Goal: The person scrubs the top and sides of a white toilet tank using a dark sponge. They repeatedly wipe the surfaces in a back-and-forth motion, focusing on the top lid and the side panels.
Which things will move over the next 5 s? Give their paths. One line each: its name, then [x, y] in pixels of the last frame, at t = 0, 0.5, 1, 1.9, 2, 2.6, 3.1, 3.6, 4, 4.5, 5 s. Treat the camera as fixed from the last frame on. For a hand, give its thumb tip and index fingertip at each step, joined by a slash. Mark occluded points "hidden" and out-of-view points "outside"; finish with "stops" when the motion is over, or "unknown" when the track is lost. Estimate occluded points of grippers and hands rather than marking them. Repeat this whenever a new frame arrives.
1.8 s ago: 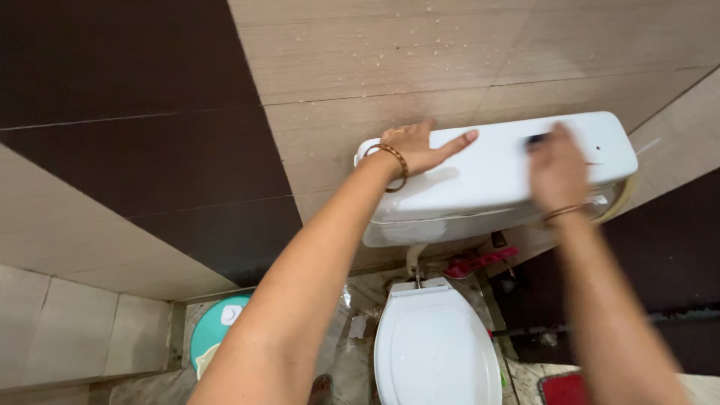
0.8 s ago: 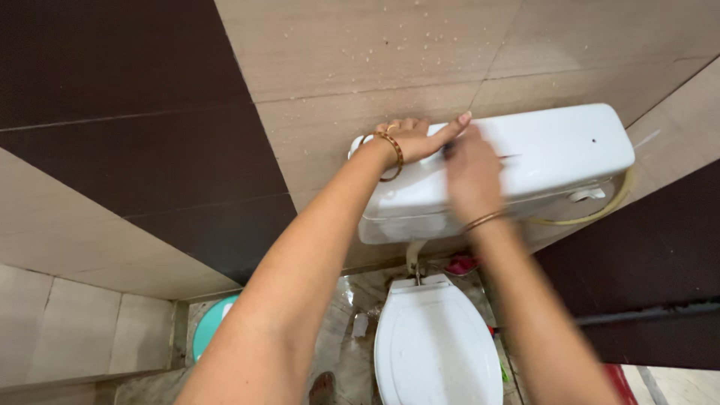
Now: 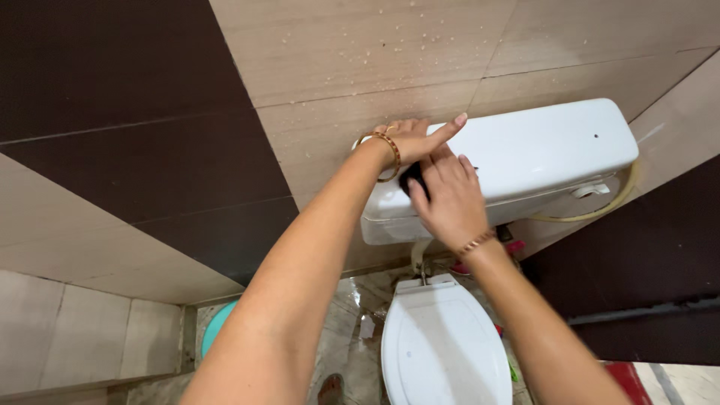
dark scrubbing sponge: [414, 178] [508, 128] [582, 126] [449, 188] [518, 161] [357, 157] [431, 181] [487, 139] [608, 120] [440, 178] [565, 99]
left hand: [464, 127]/[427, 127] [466, 127]/[427, 124] [459, 126]/[426, 124] [437, 129]/[421, 127] [437, 166]/[419, 124] [416, 245]/[423, 219] [402, 205]/[396, 192] [428, 170]/[421, 135] [450, 197]/[427, 139] [439, 205]/[437, 142] [442, 214]/[435, 141]
right hand: [421, 183]/[431, 153] [511, 127]/[519, 120] [580, 118]/[607, 99] [452, 201]/[465, 163] [527, 159]/[530, 135] [352, 167]/[359, 150] [439, 186]/[433, 155] [496, 142]/[496, 120] [609, 123]/[631, 123] [449, 182]/[459, 153] [572, 97]/[585, 102]

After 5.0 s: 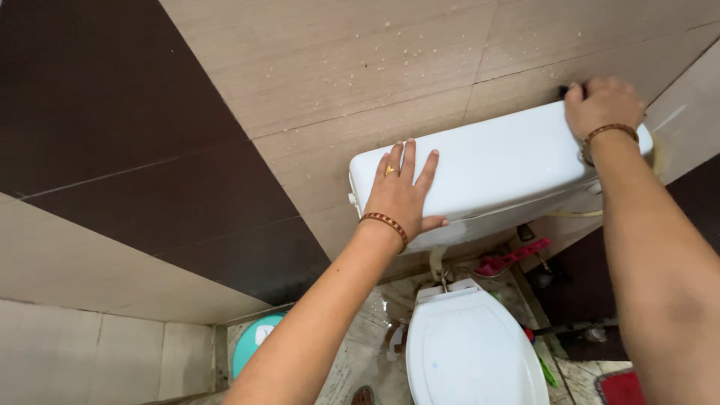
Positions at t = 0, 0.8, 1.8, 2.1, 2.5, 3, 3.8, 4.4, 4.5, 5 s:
dark scrubbing sponge: [570, 91] [512, 160] [518, 157] [530, 122] [508, 150] [408, 182] [364, 217] [585, 130] [572, 120] [552, 118]
left hand: [447, 225]/[432, 151] [449, 222]/[436, 149] [432, 232]/[422, 143] [424, 233]/[417, 143] [421, 235]/[409, 138] [404, 240]/[411, 134] [411, 159]/[417, 140] [443, 206]/[432, 148] [445, 211]/[432, 145] [440, 222]/[426, 138]
right hand: [577, 89]/[593, 92] [512, 165]/[538, 141] [513, 167]/[541, 138] [525, 118]/[541, 119] [509, 163]/[526, 140] [403, 179]/[413, 147] [354, 218]/[365, 202] [570, 127]/[591, 106] [558, 112]/[577, 94] [558, 115]/[561, 112]

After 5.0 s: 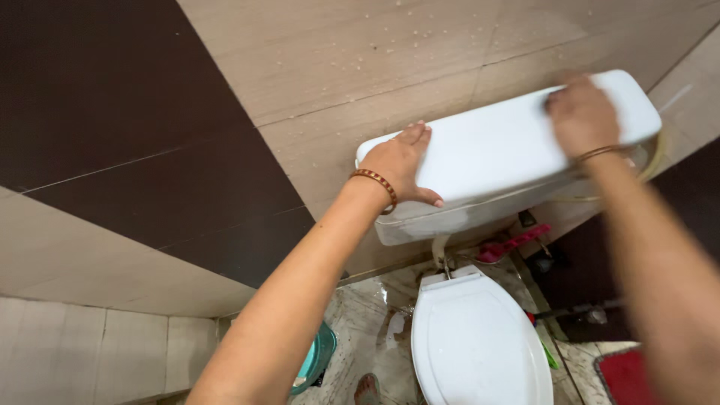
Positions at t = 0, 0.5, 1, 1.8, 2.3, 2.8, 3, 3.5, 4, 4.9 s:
dark scrubbing sponge: [551, 104] [435, 156] [494, 121] [422, 168] [545, 110] [545, 121] [578, 112] [493, 114] [431, 145] [432, 123]
left hand: [439, 210]/[424, 126] [435, 211]/[425, 127] [430, 212]/[419, 130] [431, 209]/[424, 125] [405, 220]/[383, 134] [402, 227]/[385, 133] [404, 228]/[388, 132] [404, 227]/[386, 130] [408, 225]/[389, 130] [411, 223]/[390, 128]
right hand: [558, 100]/[560, 98] [445, 152]/[454, 124] [497, 121]/[509, 110] [429, 155]/[438, 120] [551, 100]/[566, 89] [552, 112]/[564, 101] [583, 104]/[591, 101] [490, 115]/[502, 121] [436, 143]/[435, 126] [441, 118]/[450, 129]

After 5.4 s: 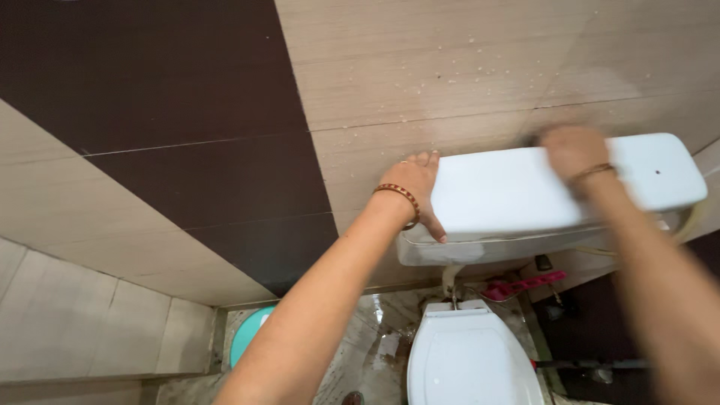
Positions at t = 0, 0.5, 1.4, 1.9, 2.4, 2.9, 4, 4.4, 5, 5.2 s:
dark scrubbing sponge: [537, 141] [542, 139] [548, 147] [487, 163] [622, 151] [461, 191] [619, 161] [461, 193] [437, 188] [489, 185]
left hand: [438, 245]/[431, 149] [441, 244]/[424, 137] [437, 242]/[424, 142] [433, 243]/[427, 151] [434, 242]/[428, 150] [430, 240]/[425, 149] [428, 239]/[423, 147] stops
right hand: [555, 138]/[560, 149] [560, 134]/[570, 161] [558, 154]/[556, 151] [494, 172]/[497, 153] [623, 153]/[642, 133] [474, 202]/[477, 178] [619, 158]/[644, 139] [471, 203]/[476, 178] [448, 205]/[453, 178] [499, 193]/[501, 177]

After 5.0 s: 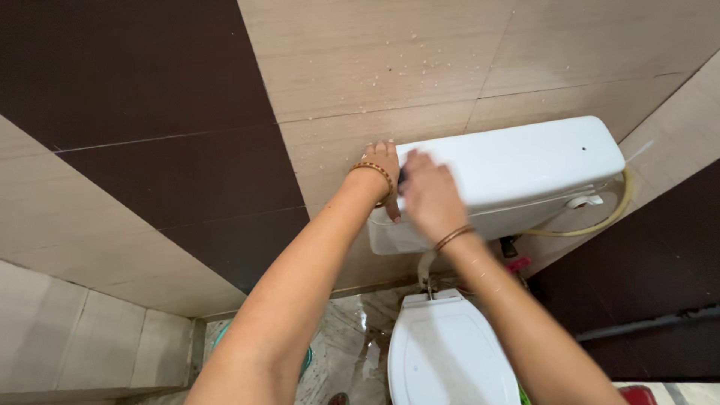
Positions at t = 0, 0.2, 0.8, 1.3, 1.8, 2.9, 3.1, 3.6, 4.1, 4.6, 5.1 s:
dark scrubbing sponge: [403, 175] [448, 169] [429, 205] [451, 209] [523, 212] [515, 210] [493, 227] [510, 216] [371, 248] [394, 254] [508, 218]
left hand: [394, 223]/[388, 139] [395, 222]/[389, 138] [397, 223]/[401, 148] [406, 215]/[415, 147] [405, 222]/[426, 152] [426, 214]/[468, 181] [428, 215]/[470, 181] [435, 216]/[473, 183] [439, 214]/[474, 182] [435, 219]/[474, 184] [436, 220]/[474, 184]
right hand: [414, 190]/[417, 166] [456, 175]/[458, 162] [420, 216]/[457, 200] [456, 214]/[471, 213] [518, 210]/[515, 204] [500, 222]/[507, 211] [494, 232]/[482, 207] [501, 223]/[508, 219] [394, 249]/[399, 245] [408, 248]/[411, 245] [507, 221]/[512, 214]

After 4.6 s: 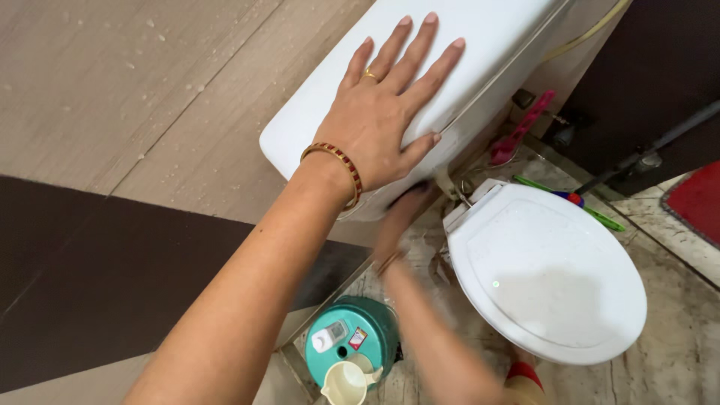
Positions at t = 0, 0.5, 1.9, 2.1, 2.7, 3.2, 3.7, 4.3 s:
dark scrubbing sponge: [412, 191] [537, 57] [550, 58] [471, 116] [434, 153] [539, 48] [497, 77] [410, 168]
left hand: [432, 139]/[464, 43] [435, 139]/[464, 43] [427, 129]/[470, 40] [427, 120]/[471, 28] [408, 116]/[454, 33] [417, 115]/[465, 27] [429, 105]/[468, 19] [459, 90]/outside
right hand: [424, 177]/[426, 167] [540, 62]/[540, 45] [551, 65]/[504, 36] [500, 111]/[493, 88] [449, 120]/[432, 106] [528, 39]/[485, 17] [499, 103]/[471, 70] [427, 169]/[391, 138]

